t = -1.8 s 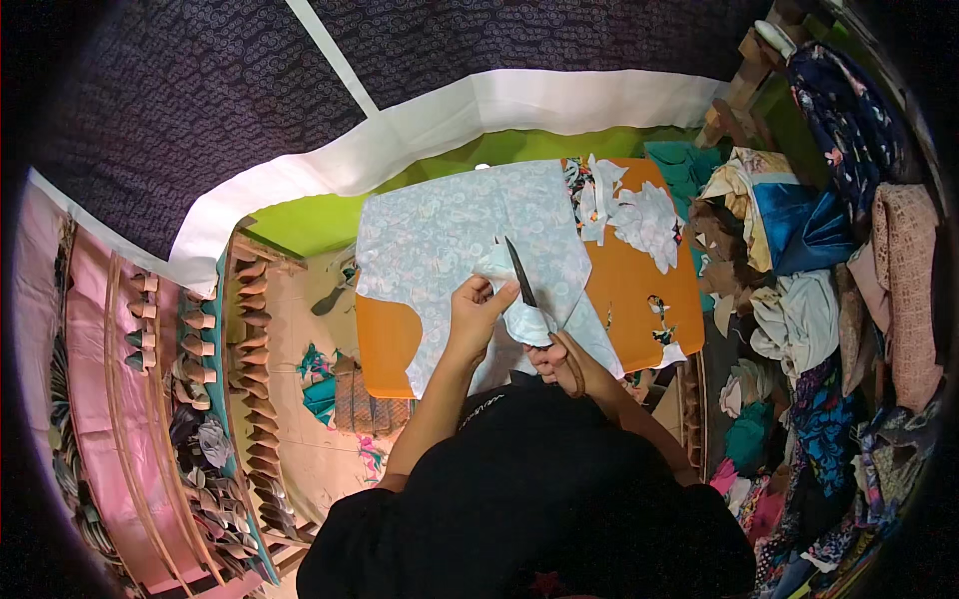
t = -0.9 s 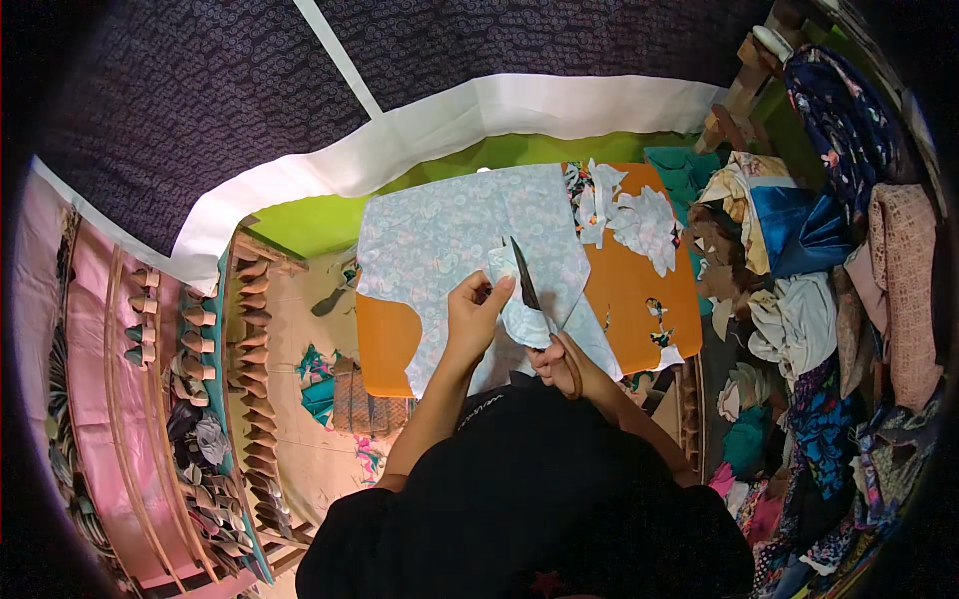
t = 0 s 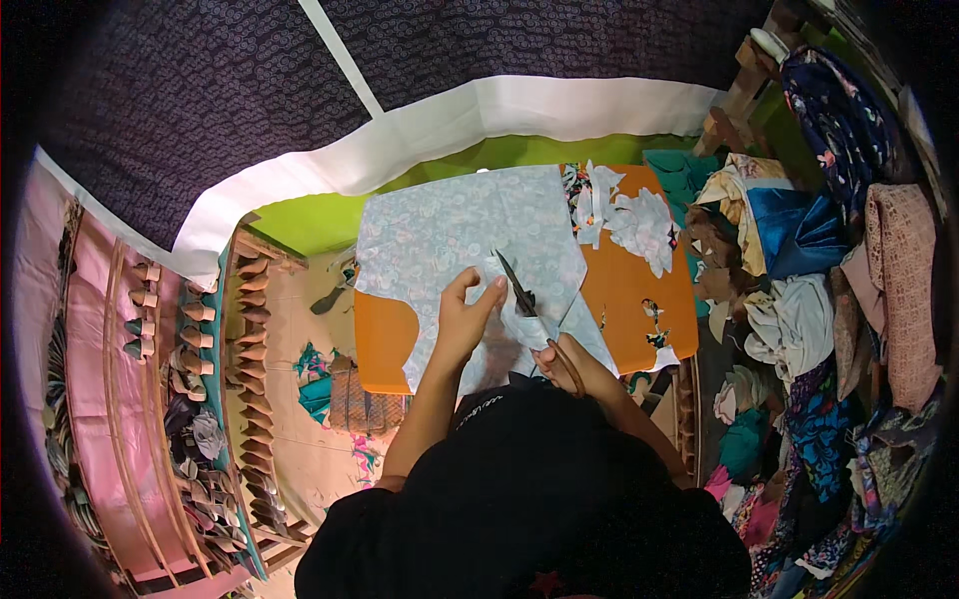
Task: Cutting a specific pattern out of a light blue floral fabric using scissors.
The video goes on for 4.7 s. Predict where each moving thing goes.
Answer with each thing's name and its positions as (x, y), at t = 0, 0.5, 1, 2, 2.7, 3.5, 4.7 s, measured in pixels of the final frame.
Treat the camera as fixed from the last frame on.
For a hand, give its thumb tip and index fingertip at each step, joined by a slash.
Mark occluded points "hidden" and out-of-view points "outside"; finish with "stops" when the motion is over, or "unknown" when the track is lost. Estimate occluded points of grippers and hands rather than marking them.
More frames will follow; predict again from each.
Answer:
left hand: (502, 281)/(499, 287) (511, 292)/(508, 299) (514, 294)/(510, 302) (510, 299)/(492, 316) (512, 294)/(511, 300) (512, 294)/(505, 306) (520, 302)/(511, 313)

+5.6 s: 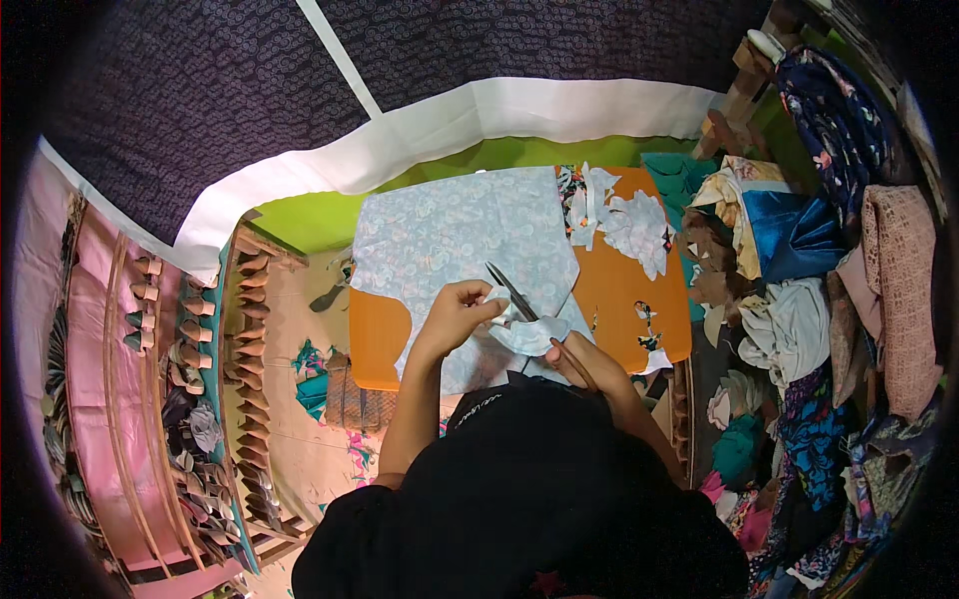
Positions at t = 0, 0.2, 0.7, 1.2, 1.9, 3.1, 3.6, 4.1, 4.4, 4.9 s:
small light blue floral fabric piece: (502, 308) (498, 300) (502, 297) (496, 302) (507, 287) (520, 296) (516, 295) (506, 287) (498, 282) (498, 283)
left hand: (501, 306)/(497, 309) (497, 293)/(495, 295) (504, 291)/(502, 295) (501, 298)/(494, 295) (502, 286)/(521, 297) (520, 288)/(516, 288) (516, 287)/(509, 288) (511, 292)/(489, 298) (511, 297)/(498, 287) (512, 301)/(499, 284)
right hand: (543, 352)/(549, 353) (545, 352)/(552, 359) (549, 345)/(544, 350) (561, 350)/(551, 356) (543, 341)/(547, 353) (561, 340)/(537, 350) (549, 339)/(543, 354) (548, 356)/(557, 357) (544, 351)/(553, 361) (544, 347)/(552, 358)

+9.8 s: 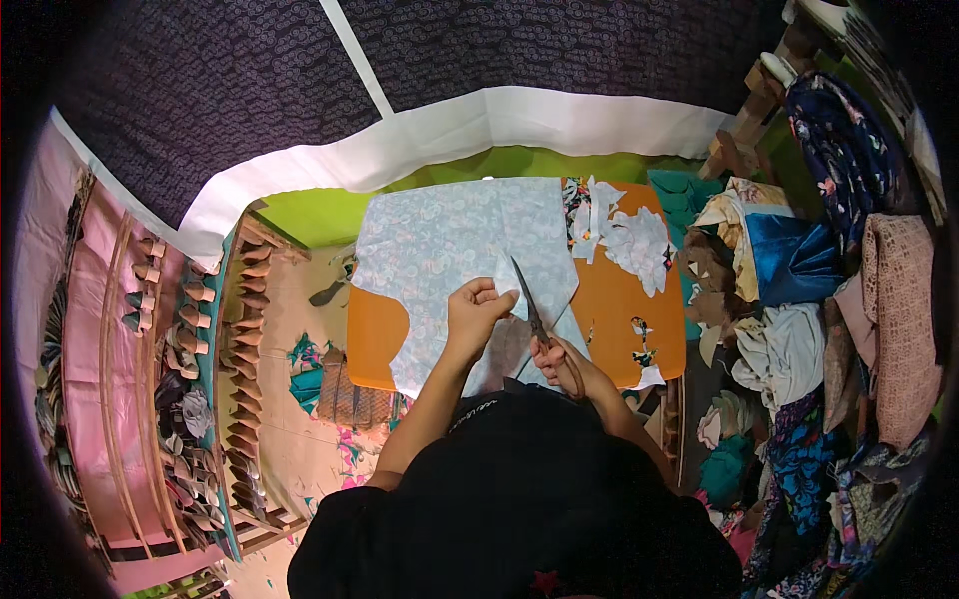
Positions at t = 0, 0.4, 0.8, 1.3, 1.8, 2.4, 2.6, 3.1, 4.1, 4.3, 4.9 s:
left hand: (515, 292)/(502, 287) (519, 294)/(504, 288) (518, 294)/(504, 289) (519, 297)/(509, 293) (513, 286)/(501, 299) (521, 290)/(513, 301) (521, 291)/(513, 302) (523, 293)/(516, 304) (518, 291)/(512, 285) stops
right hand: (545, 345)/(540, 355) (541, 350)/(542, 353) (541, 354)/(544, 354) (542, 353)/(547, 353) (539, 356)/(540, 354) (541, 356)/(544, 353) (543, 354)/(546, 353) (546, 344)/(538, 353) (577, 343)/(533, 360) (550, 343)/(535, 356) (576, 343)/(533, 361)

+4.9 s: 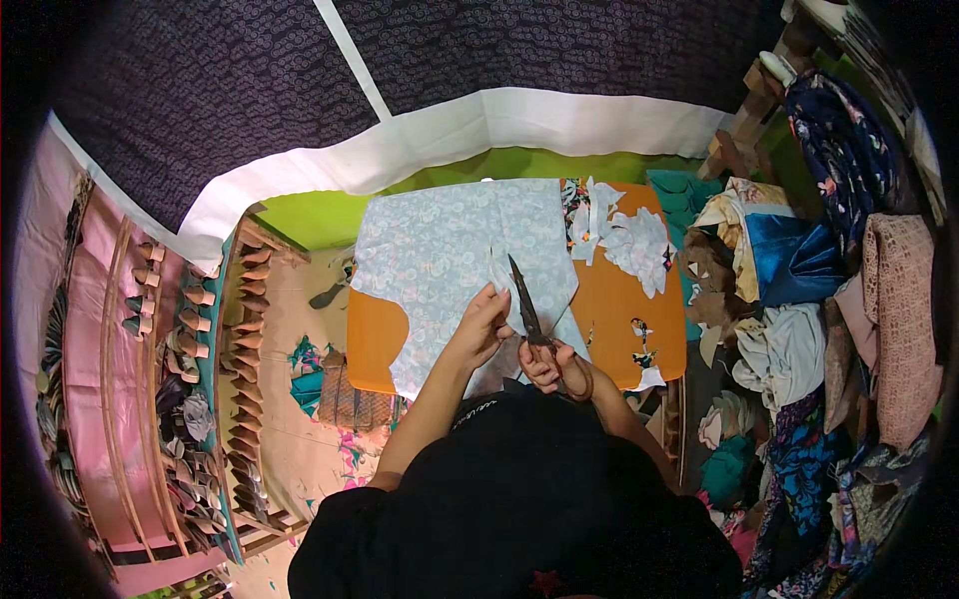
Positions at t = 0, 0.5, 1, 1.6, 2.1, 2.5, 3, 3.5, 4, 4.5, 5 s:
left hand: (505, 289)/(512, 290) (513, 286)/(502, 302) (512, 289)/(500, 293) (510, 285)/(499, 293) (511, 284)/(499, 291) (510, 285)/(499, 293) (512, 289)/(500, 291) (510, 288)/(502, 290) (512, 286)/(501, 289) (510, 290)/(498, 293) (510, 294)/(496, 302)
right hand: (574, 346)/(532, 364) (558, 344)/(535, 358) (548, 339)/(533, 351) (546, 348)/(533, 349) (534, 347)/(534, 345) (535, 360)/(535, 340) (537, 353)/(537, 342) (536, 352)/(535, 346) (535, 349)/(537, 346) (537, 349)/(542, 348) (535, 346)/(546, 352)

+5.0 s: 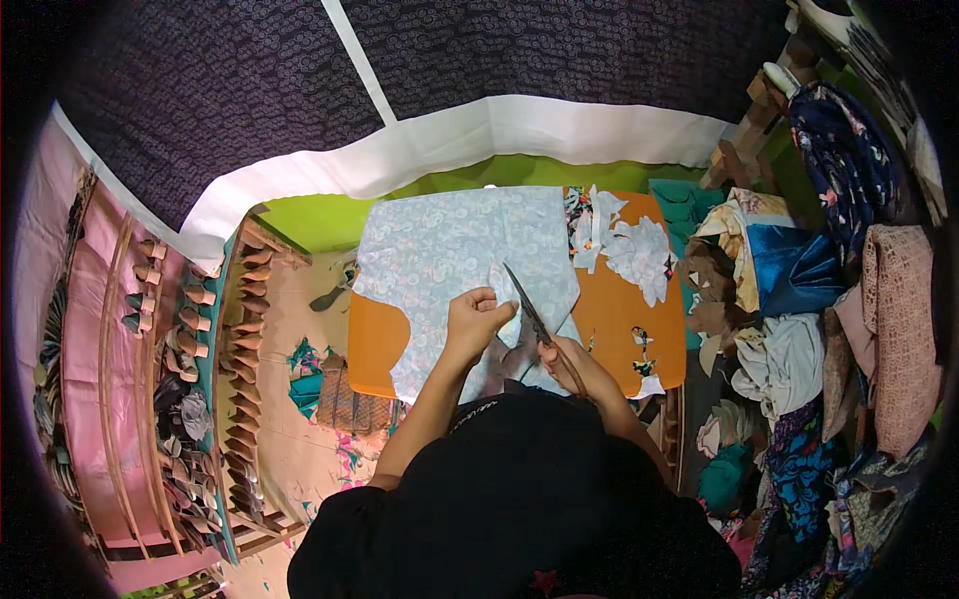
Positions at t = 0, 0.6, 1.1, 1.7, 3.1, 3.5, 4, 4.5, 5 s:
left hand: (514, 302)/(500, 309) (506, 290)/(497, 296) (512, 288)/(502, 296) (517, 291)/(506, 299) (515, 291)/(503, 300) (520, 292)/(509, 298) (523, 294)/(512, 300) (517, 295)/(508, 300) (513, 289)/(524, 279)
right hand: (537, 353)/(548, 359) (538, 355)/(541, 359) (550, 349)/(531, 355) (536, 346)/(537, 353) (535, 341)/(535, 349) (533, 352)/(537, 349) (541, 348)/(537, 344) (550, 340)/(540, 348) (576, 346)/(533, 362)

